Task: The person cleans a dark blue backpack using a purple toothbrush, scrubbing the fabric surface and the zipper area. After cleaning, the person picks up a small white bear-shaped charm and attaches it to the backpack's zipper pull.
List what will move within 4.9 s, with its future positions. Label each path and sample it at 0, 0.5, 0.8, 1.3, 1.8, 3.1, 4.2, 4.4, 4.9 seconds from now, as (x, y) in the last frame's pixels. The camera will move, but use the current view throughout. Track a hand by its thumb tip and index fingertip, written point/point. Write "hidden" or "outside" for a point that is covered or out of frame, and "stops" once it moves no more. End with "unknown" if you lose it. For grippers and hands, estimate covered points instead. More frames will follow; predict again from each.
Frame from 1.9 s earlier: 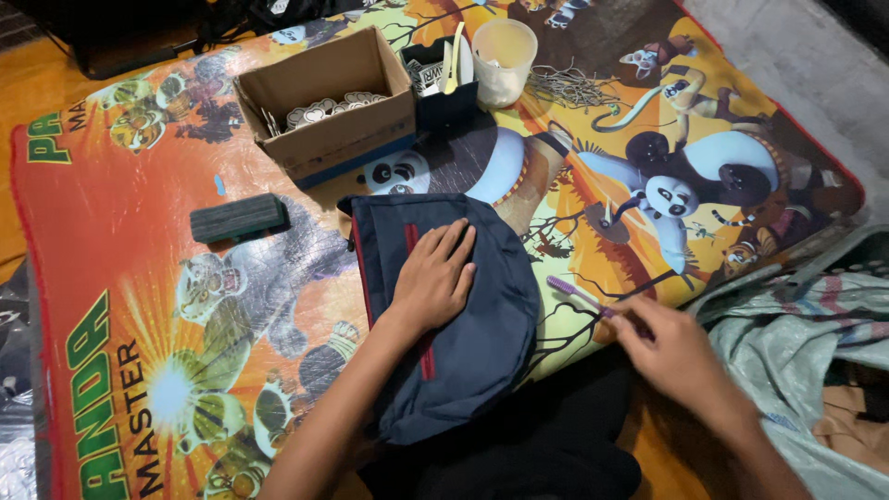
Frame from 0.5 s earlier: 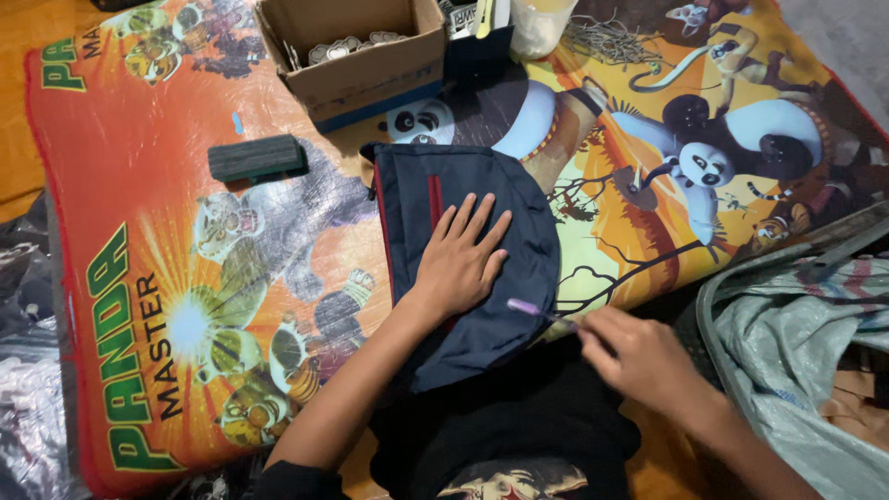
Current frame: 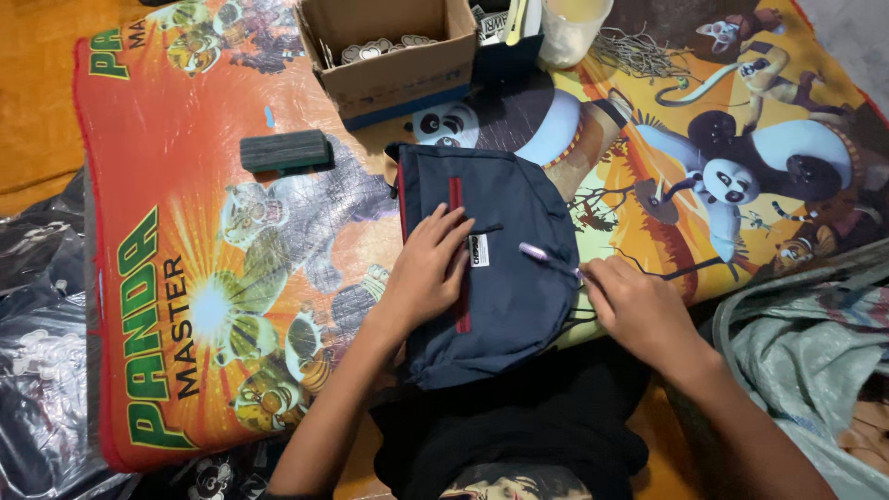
dark blue backpack with red zippers: (483, 261) (480, 260) (480, 261) (482, 258) (492, 181) (471, 243) (468, 238) stops
purple toothbrush: (567, 267) (532, 241) (531, 217) (570, 315) (701, 90) (470, 228) (451, 237) (452, 232) (453, 259)
left hand: (466, 254)/(474, 222) (452, 266)/(462, 221) (452, 264)/(459, 223) (448, 261)/(458, 223) (429, 249)/(418, 234) (419, 242)/(391, 232) (392, 229)/(382, 230) (409, 267)/(395, 241) (395, 268)/(393, 241)
right hand: (588, 287)/(584, 274) (553, 255)/(543, 239) (553, 239)/(550, 217) (568, 297)/(575, 294) (607, 130)/(635, 143) (493, 236)/(487, 225) (471, 235)/(480, 244) (475, 236)/(479, 241) (474, 257)/(481, 261)

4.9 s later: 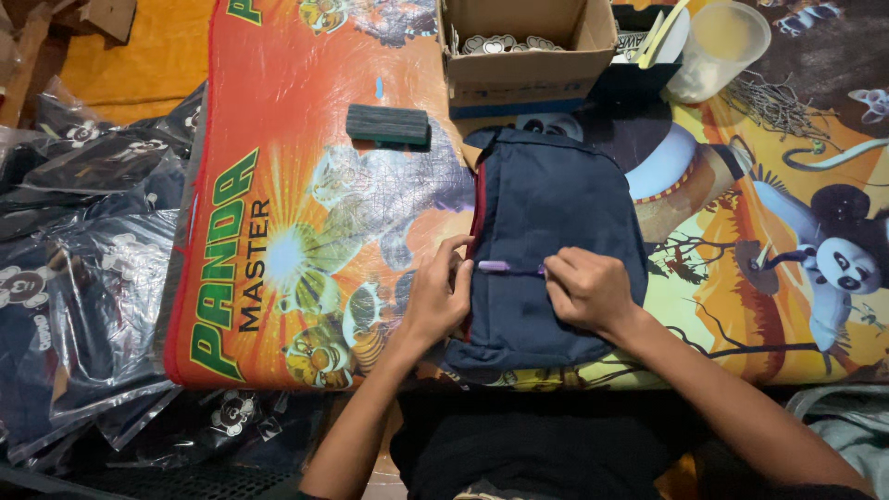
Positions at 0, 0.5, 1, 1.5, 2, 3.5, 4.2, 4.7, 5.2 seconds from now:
purple toothbrush: (528, 271) (521, 316) (539, 161) (541, 167) (523, 189) (646, 302) (578, 350) (558, 364) (549, 361)
left hand: (469, 265)/(475, 238) (468, 264)/(472, 240) (497, 212)/(475, 212) (472, 196)/(468, 210) (479, 204)/(467, 212) (538, 255)/(561, 221) stops
right hand: (550, 274)/(556, 280) (539, 310)/(550, 314) (559, 168)/(562, 166) (560, 176)/(563, 188) (542, 198)/(544, 199) (668, 322)/(660, 311) (609, 364)/(604, 354) (586, 388)/(588, 381) (575, 379)/(573, 372)

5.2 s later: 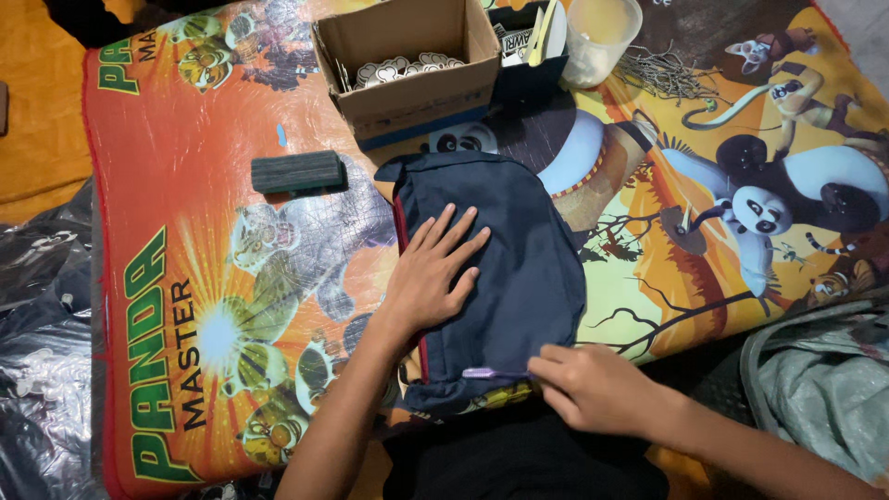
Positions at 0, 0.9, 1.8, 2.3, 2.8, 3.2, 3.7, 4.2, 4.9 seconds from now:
purple toothbrush: (514, 375) (477, 183) (519, 166) (569, 361) (516, 364) (482, 365) (466, 221) (513, 231) (573, 298)
left hand: (477, 272)/(491, 232) (474, 277)/(458, 220) (475, 276)/(469, 225) (478, 273)/(474, 226) (473, 262)/(474, 226) (440, 245)/(469, 219) (456, 264)/(444, 225) (449, 254)/(441, 216) (483, 273)/(479, 227)
right hand: (542, 387)/(539, 380) (497, 195)/(488, 179) (544, 179)/(536, 164) (598, 373)/(597, 374) (541, 374)/(535, 363) (515, 377)/(503, 364) (486, 230)/(477, 219) (535, 255)/(532, 241) (586, 324)/(595, 319)

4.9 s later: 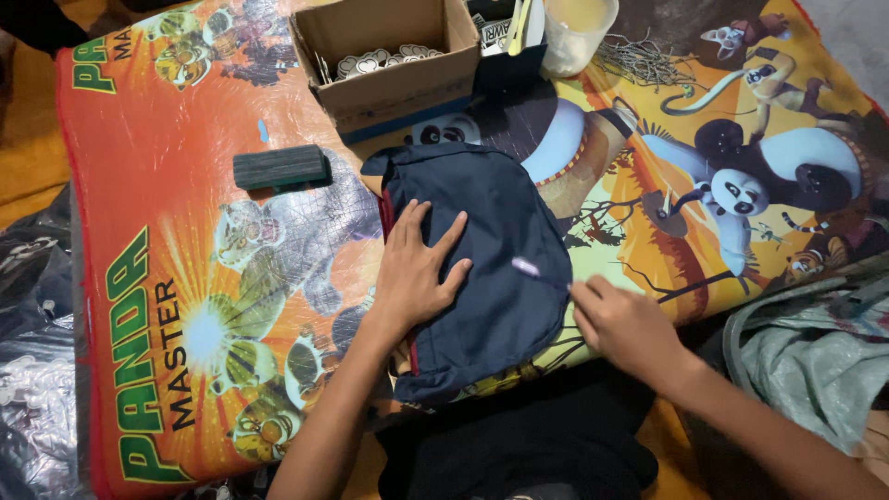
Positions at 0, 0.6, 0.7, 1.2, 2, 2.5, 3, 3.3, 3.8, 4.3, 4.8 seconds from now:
dark blue backpack with red zippers: (475, 269) (473, 270) (472, 268) (475, 269) (471, 261) (467, 268) (478, 267) (465, 243) (441, 262) stops
purple toothbrush: (558, 283) (565, 218) (566, 228) (612, 298) (464, 363) (395, 257) (403, 224) (515, 126) (542, 258) (535, 329) (529, 327)
left hand: (469, 262)/(463, 216) (469, 263)/(465, 217) (469, 263)/(465, 217) (468, 264)/(465, 219) (413, 239)/(444, 203) (267, 252)/(327, 199) (232, 376)/(304, 320) (337, 346)/(374, 309) (534, 340)/(548, 323) (529, 326)/(530, 326) (532, 327)/(531, 326)
right hand: (572, 308)/(580, 303) (578, 239)/(578, 236) (576, 253)/(580, 247) (634, 317)/(635, 319) (492, 380)/(481, 362) (393, 287)/(421, 264) (423, 268)/(428, 251) (484, 227)/(510, 208) (546, 290)/(561, 276) (557, 348)/(565, 334) (558, 340)/(552, 331)

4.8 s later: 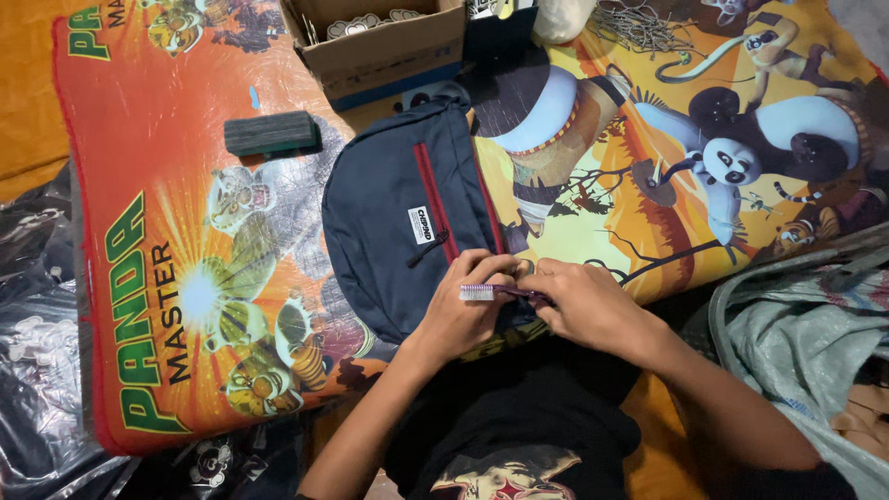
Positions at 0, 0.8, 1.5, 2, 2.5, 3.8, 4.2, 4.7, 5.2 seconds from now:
purple toothbrush: (511, 293) (519, 317) (511, 289) (507, 295) (509, 264) (547, 152) (504, 102) (511, 108) (511, 108)
small metal ball chain: hidden hidden hidden hidden hidden hidden hidden (616, 29) outside
left hand: (511, 292)/(510, 290) (517, 290)/(514, 286) (514, 292)/(510, 286) (514, 295)/(507, 287) (512, 297)/(509, 289) (501, 275)/(515, 245) (478, 186)/(485, 160) (467, 168)/(473, 157) (467, 161)/(470, 152)
right hand: (539, 306)/(533, 298) (545, 295)/(535, 301) (536, 299)/(538, 288) (537, 296)/(533, 284) (525, 289)/(520, 267) (566, 153)/(566, 143) (501, 92)/(496, 84) (595, 48)/(608, 43) outside

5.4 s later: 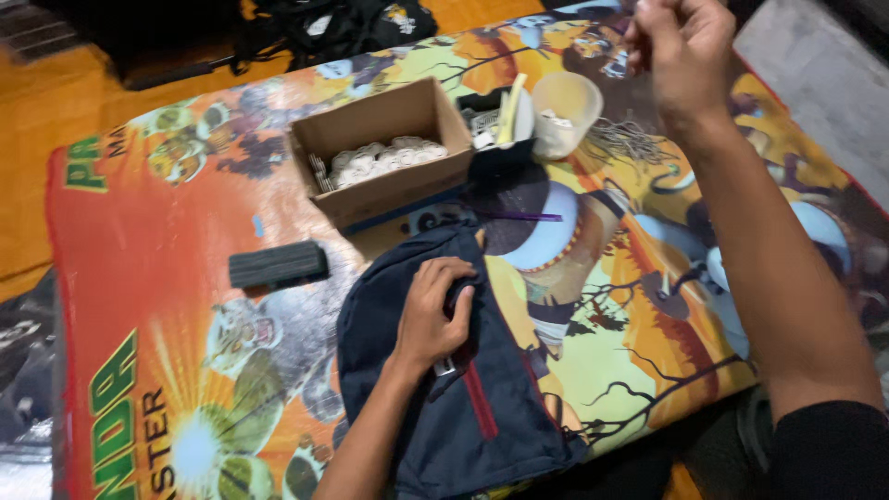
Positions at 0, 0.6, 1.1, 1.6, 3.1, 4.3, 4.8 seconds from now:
white and brown bear-shaped charm: hidden hidden hidden (416, 115) (529, 427) stops
small metal ball chain: (632, 58) hidden hidden hidden (562, 403) stops
left hand: (468, 288)/(473, 276) (453, 287)/(455, 275) (453, 287)/(455, 277) (452, 291)/(452, 281) (535, 423)/(531, 382) (527, 407)/(513, 384) (530, 421)/(524, 399)
right hand: (643, 3)/(641, 28) (385, 167)/(406, 149) (416, 141)/(421, 124) (410, 86)/(443, 99) (574, 410)/(566, 399) (565, 417)/(553, 410) (568, 407)/(560, 402)

